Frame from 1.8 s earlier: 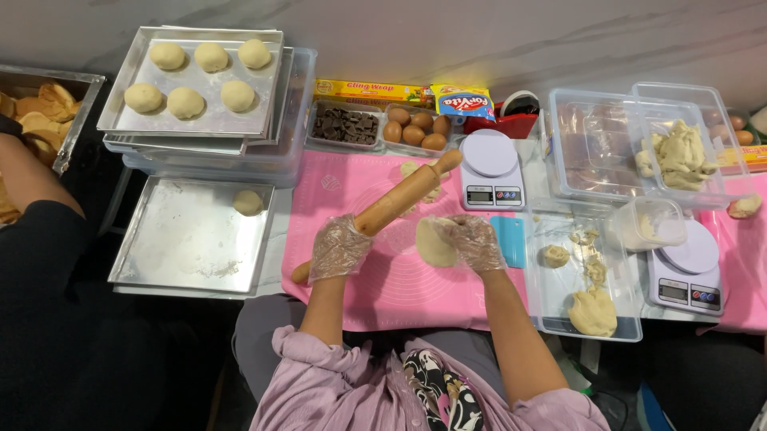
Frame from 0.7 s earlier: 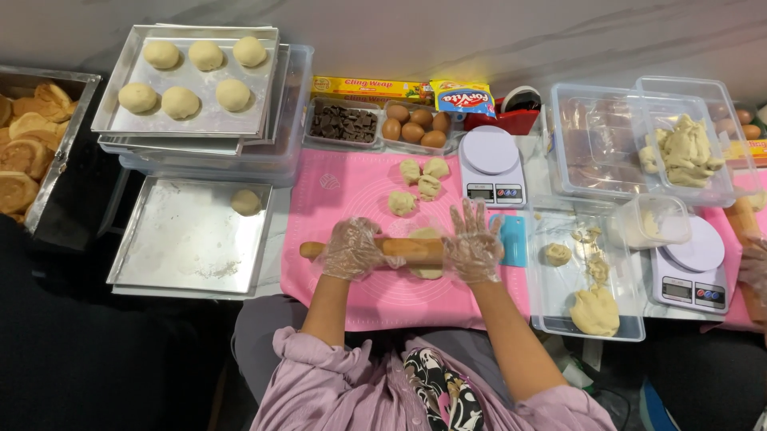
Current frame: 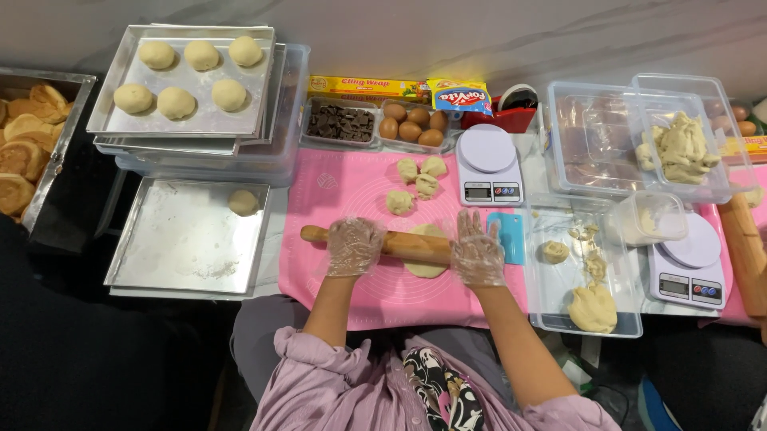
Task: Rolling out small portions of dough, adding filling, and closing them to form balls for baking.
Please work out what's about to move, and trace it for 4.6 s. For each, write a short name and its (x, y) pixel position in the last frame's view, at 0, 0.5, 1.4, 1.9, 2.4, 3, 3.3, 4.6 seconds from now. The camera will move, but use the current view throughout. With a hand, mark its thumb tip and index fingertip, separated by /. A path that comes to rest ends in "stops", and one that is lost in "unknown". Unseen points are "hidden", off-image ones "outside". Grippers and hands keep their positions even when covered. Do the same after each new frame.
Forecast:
wooden rolling pin: (401, 245) (400, 256) (401, 254) (399, 236) (400, 245) (381, 223) (357, 210) (323, 227)
left hand: (381, 233)/(369, 229) (378, 231)/(363, 236) (399, 265)/(376, 249) (385, 226)/(371, 216) (397, 258)/(383, 230) (373, 245)/(365, 232) (350, 232)/(345, 219) (324, 242)/(314, 236)
right hand: (449, 243)/(458, 214) (436, 266)/(459, 232) (439, 261)/(456, 234) (439, 219)/(449, 193) (447, 256)/(453, 232) (458, 248)/(459, 233) (426, 244)/(418, 223) (428, 248)/(432, 239)

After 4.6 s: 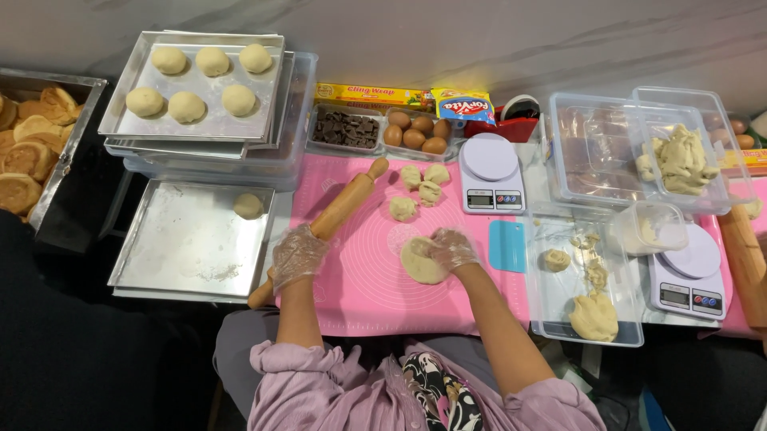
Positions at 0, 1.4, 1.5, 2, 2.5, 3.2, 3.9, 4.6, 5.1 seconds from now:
left hand: (323, 243)/(314, 237) (382, 246)/(385, 230) (402, 269)/(405, 238) (411, 282)/(409, 234) (419, 280)/(409, 228) (406, 259)/(400, 222) (390, 250)/(396, 233) (414, 280)/(406, 233) (418, 280)/(414, 233)
right hand: (426, 250)/(430, 242) (420, 264)/(436, 227) (416, 269)/(443, 229) (420, 282)/(458, 240) (430, 289)/(449, 245) (409, 271)/(419, 230) (400, 269)/(401, 241) (424, 279)/(454, 243) (422, 283)/(444, 245)

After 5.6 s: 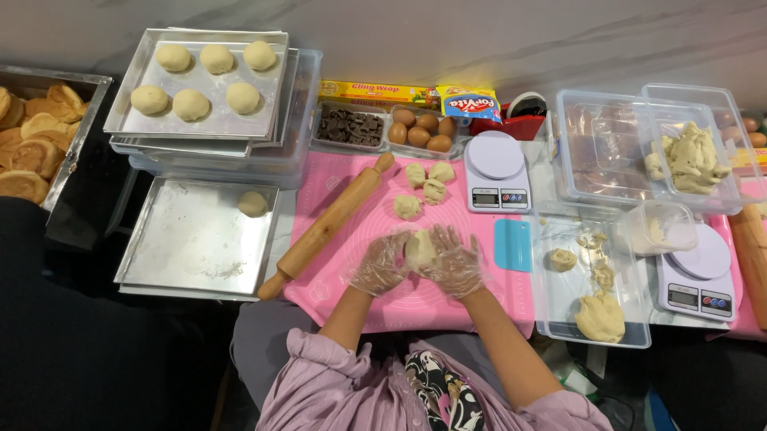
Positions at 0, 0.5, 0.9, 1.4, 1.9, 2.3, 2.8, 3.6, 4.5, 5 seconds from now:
left hand: (418, 265)/(415, 231) (405, 260)/(411, 231) (414, 265)/(413, 231) (420, 272)/(418, 232) (420, 274)/(415, 232) (422, 267)/(417, 227) (420, 278)/(414, 228) (398, 252)/(401, 223) (376, 132)/(378, 119) (394, 113)/(394, 88)
right hand: (418, 264)/(431, 229) (410, 280)/(416, 242) (426, 278)/(449, 236) (414, 273)/(456, 230) (428, 282)/(468, 242) (436, 282)/(458, 247) (437, 277)/(461, 242) (407, 263)/(415, 225) (450, 249)/(447, 231) (446, 241)/(441, 228)

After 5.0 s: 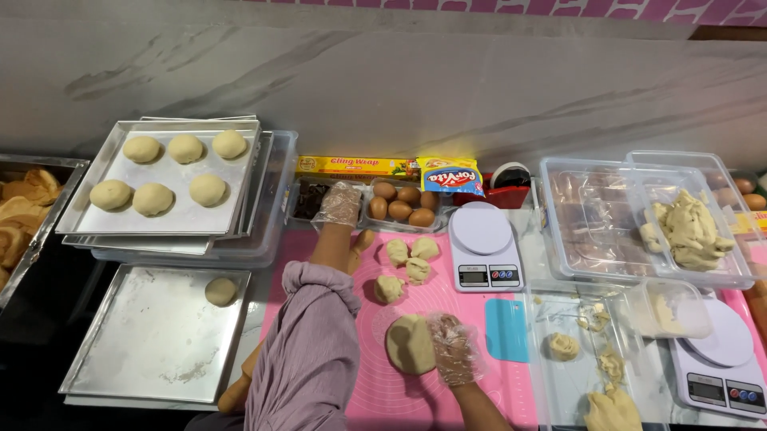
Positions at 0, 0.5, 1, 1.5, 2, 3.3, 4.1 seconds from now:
small square chocolate piece: hidden hidden (400, 307) (415, 351) (411, 346) stops
left hand: (364, 210)/(363, 186) (354, 195)/(357, 186) (406, 307)/(405, 286) (422, 352)/(418, 339) (387, 318)/(391, 308) (394, 325)/(400, 313) (400, 330)/(400, 324)
right hand: (436, 333)/(429, 319) (436, 326)/(436, 317) (434, 324)/(438, 318) (434, 314)/(436, 316) (435, 312)/(439, 313) (405, 350)/(413, 323) (402, 346)/(415, 318)

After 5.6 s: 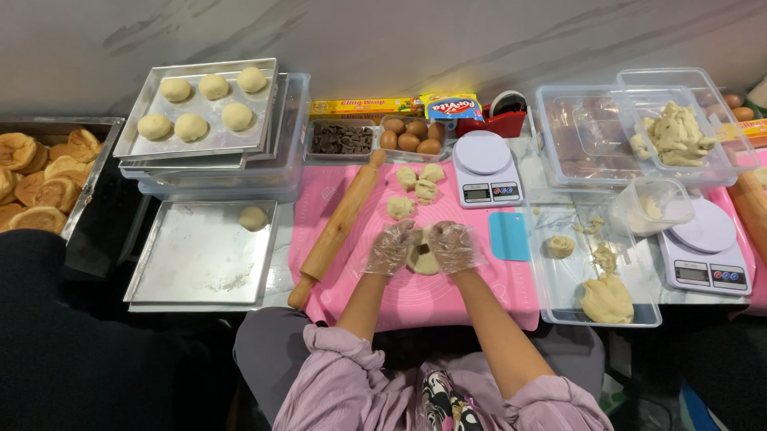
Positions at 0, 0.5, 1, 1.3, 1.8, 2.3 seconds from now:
flattened dough disc: (424, 251) (427, 256) (429, 256) (427, 258) (435, 242) (440, 252)
small square chocolate piece: (423, 249) (424, 252) (427, 249) (428, 247) (431, 244) (439, 252)
left hand: (412, 238)/(415, 226) (419, 243)/(416, 245) (426, 258)/(420, 251) (420, 259)/(417, 254) (403, 220)/(432, 223) (412, 242)/(438, 235)
right hand: (428, 233)/(433, 234) (433, 243)/(441, 236) (433, 249)/(440, 250) (434, 257)/(437, 248) (448, 232)/(453, 217) (457, 237)/(453, 231)

